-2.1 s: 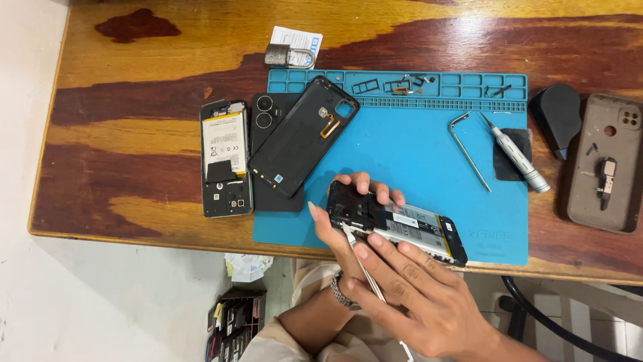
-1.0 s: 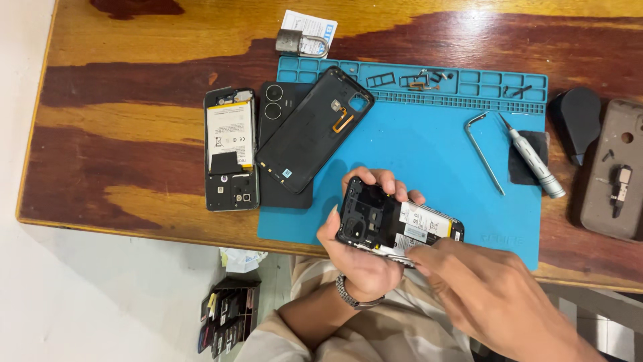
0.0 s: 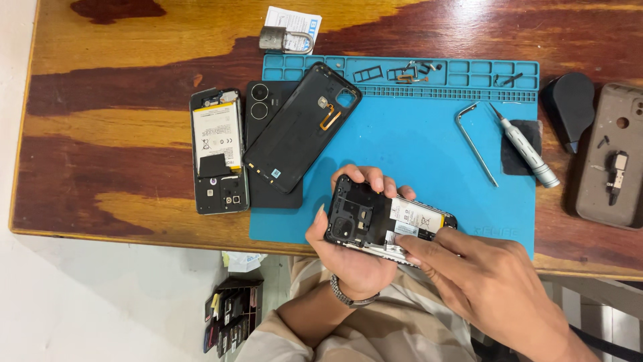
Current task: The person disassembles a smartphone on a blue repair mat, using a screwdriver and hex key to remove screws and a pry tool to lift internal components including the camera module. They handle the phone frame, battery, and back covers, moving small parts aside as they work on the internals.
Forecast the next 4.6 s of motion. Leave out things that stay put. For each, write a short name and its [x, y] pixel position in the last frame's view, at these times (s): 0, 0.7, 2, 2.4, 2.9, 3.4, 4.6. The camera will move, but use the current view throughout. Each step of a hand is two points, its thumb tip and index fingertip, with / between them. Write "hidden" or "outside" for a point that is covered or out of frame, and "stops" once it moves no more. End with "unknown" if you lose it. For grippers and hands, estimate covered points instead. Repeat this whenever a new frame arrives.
thin metal pry tool: [404, 257] [424, 253] [369, 230] [386, 242] [435, 242] stops
left hand: [319, 208]/[357, 184] [318, 206]/[355, 182] [320, 208]/[357, 177] [308, 202]/[357, 177] stops
right hand: [421, 268]/[400, 238] [400, 263]/[406, 232] [382, 228]/[373, 214] [388, 244]/[381, 209] [428, 264]/[393, 234] [428, 263]/[393, 235] [421, 255]/[396, 231]

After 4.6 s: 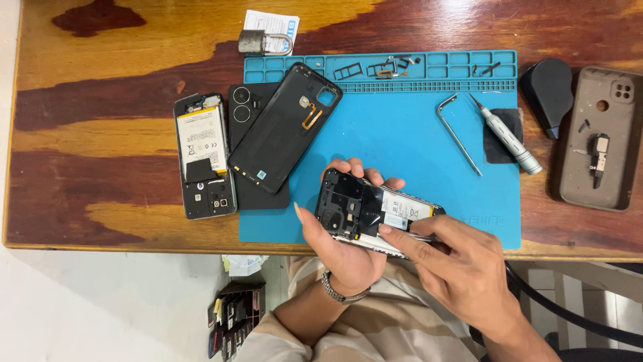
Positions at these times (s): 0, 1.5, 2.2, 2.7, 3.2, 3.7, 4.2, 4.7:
thin metal pry tool: [426, 237] [434, 228] [426, 239] [427, 249] [414, 230] [411, 231] [409, 230] [415, 251]
left hand: [294, 206]/[348, 173] [360, 210]/[346, 158] [286, 225]/[364, 153] [295, 209]/[367, 156] [297, 207]/[367, 155] [297, 208]/[371, 159] [296, 206]/[369, 156] [289, 215]/[352, 152]
right hand: [415, 249]/[387, 226] [425, 228]/[403, 207] [394, 242]/[393, 224] [395, 250]/[393, 232] [391, 236]/[387, 210] [390, 233]/[382, 212] [392, 232]/[383, 207] [385, 255]/[370, 228]

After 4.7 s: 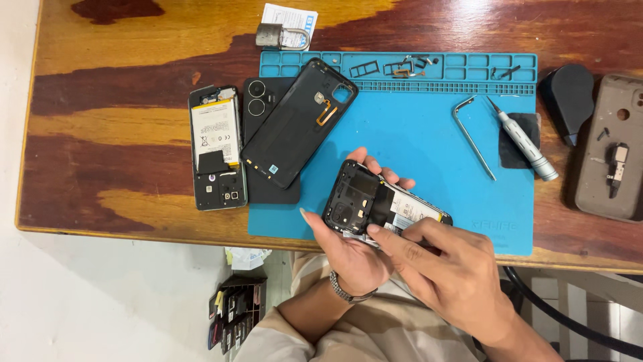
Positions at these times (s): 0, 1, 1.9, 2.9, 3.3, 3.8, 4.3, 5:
opened smartphone with exposed battery: [387, 210] [389, 211] [391, 211] [383, 225] [389, 189] [394, 193] [388, 203] [388, 198]
thin metal pry tool: [422, 252] [413, 266] [396, 253] [374, 225] [362, 263] [366, 266] [396, 204] [469, 126]
black plastic motherboard cover: [358, 199] [354, 206] [356, 206] [357, 216] [358, 204] [362, 203] [371, 168] [405, 111]
left hand: [297, 210]/[362, 151] [305, 227]/[341, 158] [308, 225]/[341, 160] [328, 238]/[361, 167] [322, 230]/[351, 156] [325, 224]/[350, 153] [312, 208]/[340, 153] [308, 198]/[341, 145]
right hand: [391, 256]/[378, 228] [386, 271]/[375, 243] [391, 259]/[392, 226] [370, 248]/[352, 191] [379, 246]/[351, 203] [386, 251]/[356, 207] [414, 192]/[385, 153] [434, 121]/[434, 97]

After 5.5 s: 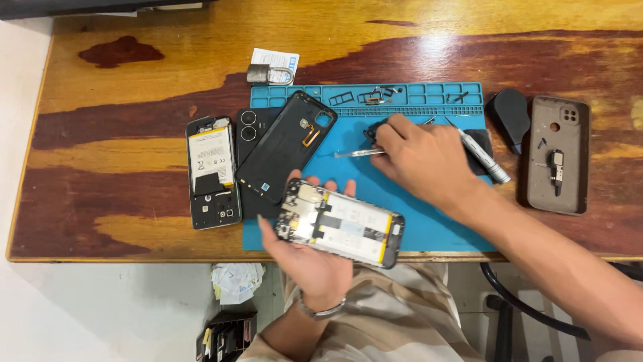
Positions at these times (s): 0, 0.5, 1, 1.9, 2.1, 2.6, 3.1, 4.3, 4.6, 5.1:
opened smartphone with exposed battery: [339, 224] [328, 218] [385, 228] [396, 209] [396, 207] [397, 208] [395, 207] [397, 210] [396, 211] [388, 201]
thin metal pry tool: [377, 152] [403, 212] [441, 207] [453, 190] [453, 199] [487, 207] [516, 213] [410, 267] [416, 281] [413, 274]
left hand: [258, 218]/[295, 172] [251, 190]/[291, 156] [362, 269]/[340, 188] [368, 239]/[360, 188] [369, 239]/[360, 186] [382, 249]/[365, 213] [378, 247]/[358, 211] [375, 250]/[357, 209] [369, 243]/[355, 212] [373, 243]/[353, 219]
right hand: [374, 157]/[389, 146] [370, 235]/[372, 199] [423, 206]/[412, 187] [440, 187]/[445, 172] [450, 204]/[449, 180] [474, 211]/[484, 199] [499, 210]/[486, 197] [402, 263]/[397, 243] stops

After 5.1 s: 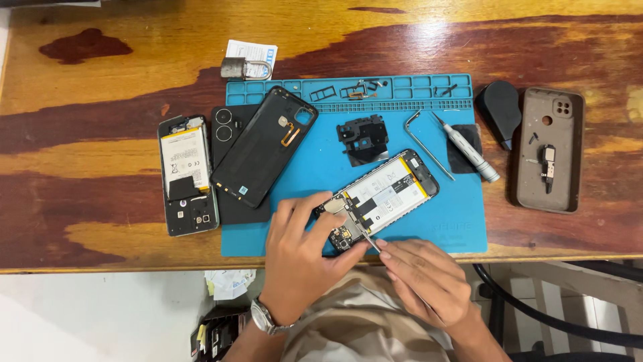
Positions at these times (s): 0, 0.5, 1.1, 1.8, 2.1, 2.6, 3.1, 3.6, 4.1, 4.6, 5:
thin metal pry tool: [402, 274] [389, 276] [387, 281] [387, 284] [386, 287] [388, 289] [390, 285] [387, 285] [398, 289] [396, 289] [391, 284]
right hand: [389, 264]/[387, 247] [380, 270]/[379, 254] [373, 277]/[374, 255] [373, 280]/[374, 258] [376, 282]/[371, 258] [380, 285]/[375, 258] [378, 276]/[378, 257] [378, 282]/[372, 260] [384, 277]/[386, 259] [380, 284]/[377, 261] [379, 277]/[375, 258]

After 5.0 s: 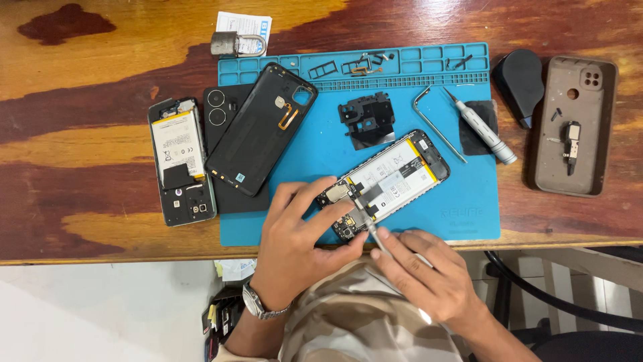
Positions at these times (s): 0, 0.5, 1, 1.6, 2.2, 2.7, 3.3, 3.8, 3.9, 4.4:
thin metal pry tool: [397, 270] [420, 269] [397, 262] [394, 264] [389, 264] [389, 263] [390, 261] stops
left hand: [358, 233]/[348, 203] [363, 230]/[344, 181] [364, 233]/[343, 184] [361, 234]/[348, 192] stops
right hand: [384, 262]/[381, 244] [402, 247]/[404, 233] [381, 243]/[379, 230] [387, 246]/[380, 232] [374, 257]/[372, 235] [376, 259]/[371, 234] [383, 249]/[376, 232] [386, 244]/[378, 229] [382, 253]/[376, 230] [392, 242]/[381, 227]

